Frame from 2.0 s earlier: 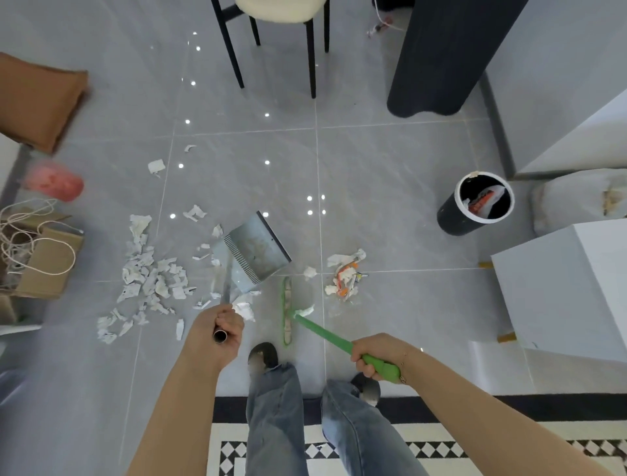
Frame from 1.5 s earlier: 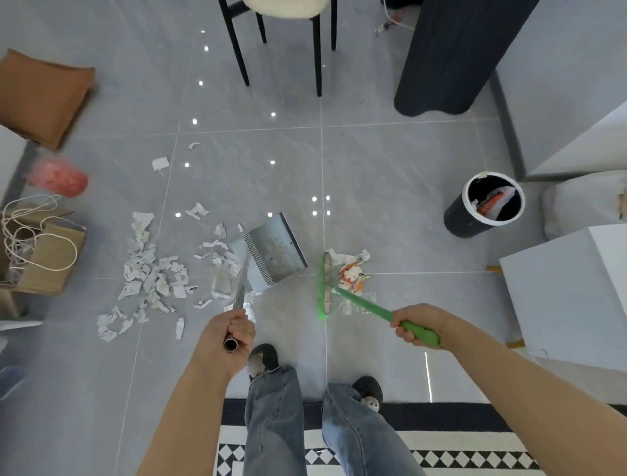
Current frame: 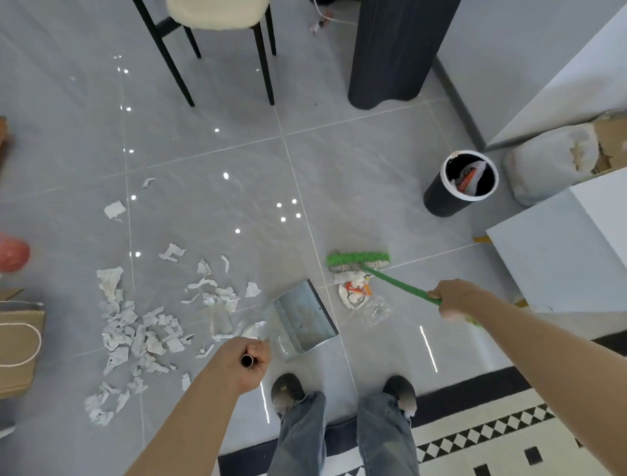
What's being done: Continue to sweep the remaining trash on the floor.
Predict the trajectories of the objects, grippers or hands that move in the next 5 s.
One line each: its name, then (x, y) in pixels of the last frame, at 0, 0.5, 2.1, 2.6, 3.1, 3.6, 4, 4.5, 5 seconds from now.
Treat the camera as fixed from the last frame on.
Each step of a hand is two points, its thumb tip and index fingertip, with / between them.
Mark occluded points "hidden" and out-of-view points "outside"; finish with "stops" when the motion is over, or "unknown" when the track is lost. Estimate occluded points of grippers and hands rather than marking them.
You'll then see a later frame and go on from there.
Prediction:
grey long-handled dustpan: (302, 320) (304, 328) (303, 310) (316, 330) (332, 352) (319, 382) (308, 391) stops
green broom: (368, 269) (405, 278) (361, 243) (361, 288) (421, 308) (374, 356) (355, 322) (349, 352) (365, 318)
clump of orange and white wrappers: (356, 291) (356, 291) (333, 289) (346, 311) (361, 325) (341, 363) (326, 381) (321, 386) (329, 378)
left hand: (259, 355)/(267, 340) (252, 338)/(255, 314) (256, 336)/(253, 314) unknown
right hand: (446, 304)/(433, 293) (450, 352)/(439, 330) (407, 302)/(402, 298) (468, 320)/(439, 302) (474, 381)/(463, 365) (451, 447)/(436, 420) (437, 392)/(417, 362) (438, 391)/(419, 374) (439, 375)/(430, 357)

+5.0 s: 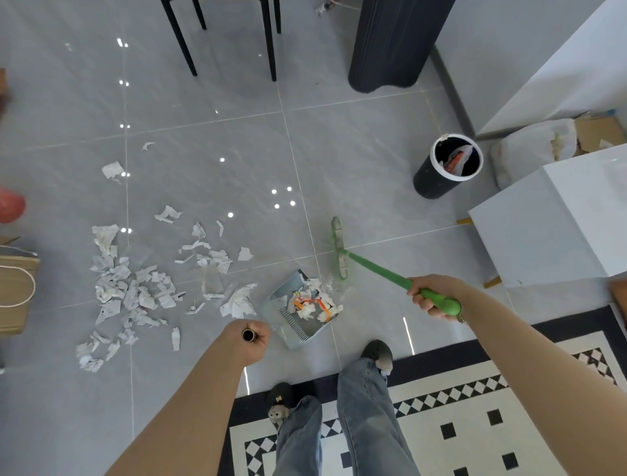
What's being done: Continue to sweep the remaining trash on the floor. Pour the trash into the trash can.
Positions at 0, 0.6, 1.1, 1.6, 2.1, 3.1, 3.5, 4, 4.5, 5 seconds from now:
grey long-handled dustpan: (296, 311) (300, 309) (300, 312) (299, 314) (299, 325) (402, 206) (505, 146) (592, 71) outside outside
green broom: (350, 255) (373, 259) (338, 296) (352, 270) (350, 287) (481, 243) (585, 179) outside (619, 122) outside
clump of orange and white wrappers: (312, 303) (312, 303) (309, 310) (304, 313) (305, 324) (402, 209) (498, 151) (584, 79) (626, 4) outside
left hand: (256, 330)/(257, 315) (257, 326)/(255, 308) (258, 329)/(256, 313) (257, 330)/(257, 315) (270, 344)/(267, 336) (371, 260)/(367, 250) (471, 197)/(465, 186) (548, 122)/(559, 106) (586, 62)/(604, 41) outside
right hand: (410, 300)/(404, 291) (414, 323)/(408, 310) (399, 351)/(386, 331) (383, 335)/(375, 319) (396, 360)/(386, 330) (509, 308)/(519, 310) outside/(599, 267) outside outside outside

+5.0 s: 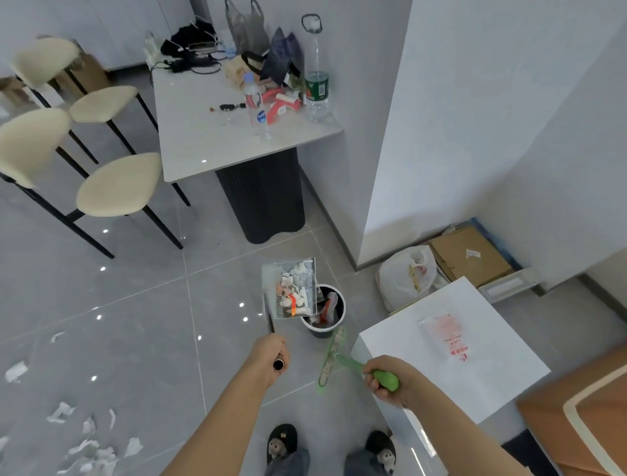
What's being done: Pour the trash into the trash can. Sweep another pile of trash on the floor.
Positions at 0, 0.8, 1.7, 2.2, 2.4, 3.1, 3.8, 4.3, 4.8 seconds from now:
grey long-handled dustpan: (289, 289) (311, 278) (307, 271) (309, 270) (302, 257) (221, 307) (258, 321) (258, 325) (254, 336)
green broom: (337, 359) (352, 313) (347, 331) (350, 334) (348, 337) (299, 326) (339, 300) (289, 319) (298, 316)
clump of orange and white wrappers: (294, 295) (316, 297) (312, 297) (302, 287) stops
left hand: (280, 348)/(282, 343) (289, 356)/(293, 356) (280, 354)/(285, 354) (280, 358)/(283, 358) (274, 354)/(278, 353) (217, 363)/(216, 360) (239, 356)/(239, 348) (239, 349)/(241, 342) (235, 364)/(239, 357)
right hand: (366, 377)/(370, 375) (366, 351)/(368, 347) (361, 363)/(365, 359) (364, 363)/(367, 358) (364, 367)/(365, 364) (322, 351)/(323, 344) (346, 329)/(346, 325) (307, 348)/(307, 345) (327, 346)/(327, 348)

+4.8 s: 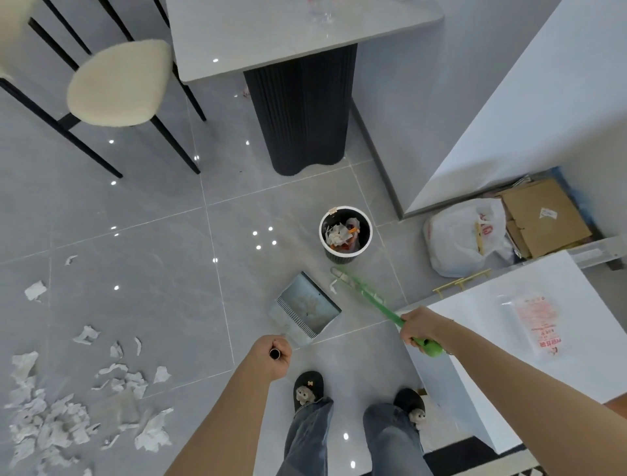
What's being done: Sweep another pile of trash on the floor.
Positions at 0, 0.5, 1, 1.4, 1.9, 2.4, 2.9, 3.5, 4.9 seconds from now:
grey long-handled dustpan: (305, 309) (297, 325) (290, 320) (282, 252) (352, 184) (367, 187) (356, 213) outside outside
green broom: (365, 292) (330, 319) (361, 308) (397, 358) (412, 308) (430, 320) (436, 335) (340, 437) outside
left hand: (283, 342)/(288, 334) (269, 348)/(264, 345) (266, 360)/(260, 349) (273, 327)/(267, 326) (319, 300)/(322, 303) (329, 324)/(333, 324) (322, 329)/(310, 340) outside outside
right hand: (408, 340)/(403, 338) (394, 348)/(387, 340) (411, 375)/(404, 366) (441, 386)/(447, 385) (444, 339)/(452, 334) (462, 349)/(471, 348) (472, 365)/(481, 359) (410, 458)/(415, 458) outside

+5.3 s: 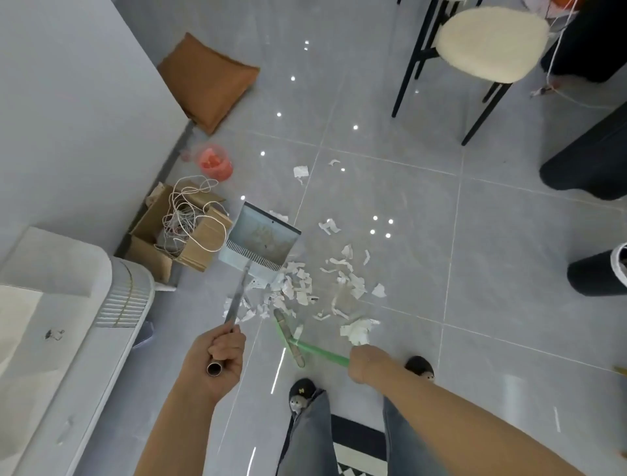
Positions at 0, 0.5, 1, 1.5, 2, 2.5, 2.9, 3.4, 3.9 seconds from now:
grey long-handled dustpan: (260, 242) (279, 231) (328, 229) (334, 225) (341, 208) (341, 226) (341, 250) (345, 300) (355, 311)
green broom: (297, 343) (326, 329) (358, 304) (356, 304) (336, 255) (374, 273) (387, 253) (411, 257) (389, 266)
bunch of torn white paper scraps: (345, 286) (345, 286) (375, 282) (377, 278) (382, 271) (392, 279) (393, 291) (393, 291) (400, 297)
left hand: (231, 331)/(221, 331) (245, 299)/(234, 300) (288, 301)/(276, 293) (310, 292)/(286, 293) (318, 279)/(301, 285) (322, 283)/(307, 285) (324, 310)/(304, 309) (321, 349)/(305, 344) (333, 334)/(329, 331)
right hand: (357, 365)/(355, 358) (400, 347)/(400, 346) (426, 344)/(425, 347) (418, 363)/(414, 368) (387, 305)/(384, 305) (424, 334)/(424, 338) (440, 319)/(434, 323) (453, 324)/(451, 322) (455, 322)/(448, 319)

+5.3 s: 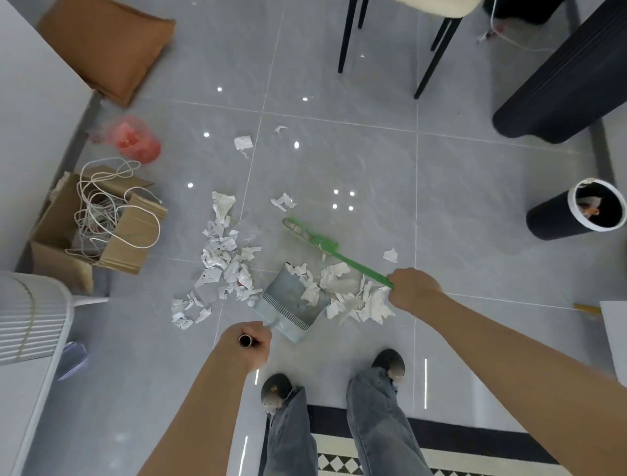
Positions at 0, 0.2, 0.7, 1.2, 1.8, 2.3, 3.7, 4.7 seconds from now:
grey long-handled dustpan: (291, 302) (289, 308) (286, 324) (292, 324) (294, 328) (292, 330) (288, 322) (271, 327)
green broom: (323, 246) (308, 280) (335, 261) (314, 277) (322, 296) (373, 282) (373, 277) (357, 335)
bunch of torn white paper scraps: (343, 292) (338, 299) (334, 310) (325, 319) (308, 326) (304, 324) (304, 312) (291, 318)
left hand: (263, 330)/(252, 325) (266, 333)/(255, 326) (256, 360)/(258, 340) (268, 352)/(264, 342) (261, 353)/(253, 343) (263, 350)/(258, 341) (274, 362)/(266, 349) (238, 367)/(250, 362)
right hand: (397, 291)/(392, 287) (382, 312)/(380, 313) (398, 303)/(397, 300) (401, 348)/(395, 347) (388, 373)/(384, 375) (446, 373)/(439, 374) (411, 337)/(409, 332) (384, 404)/(386, 408)

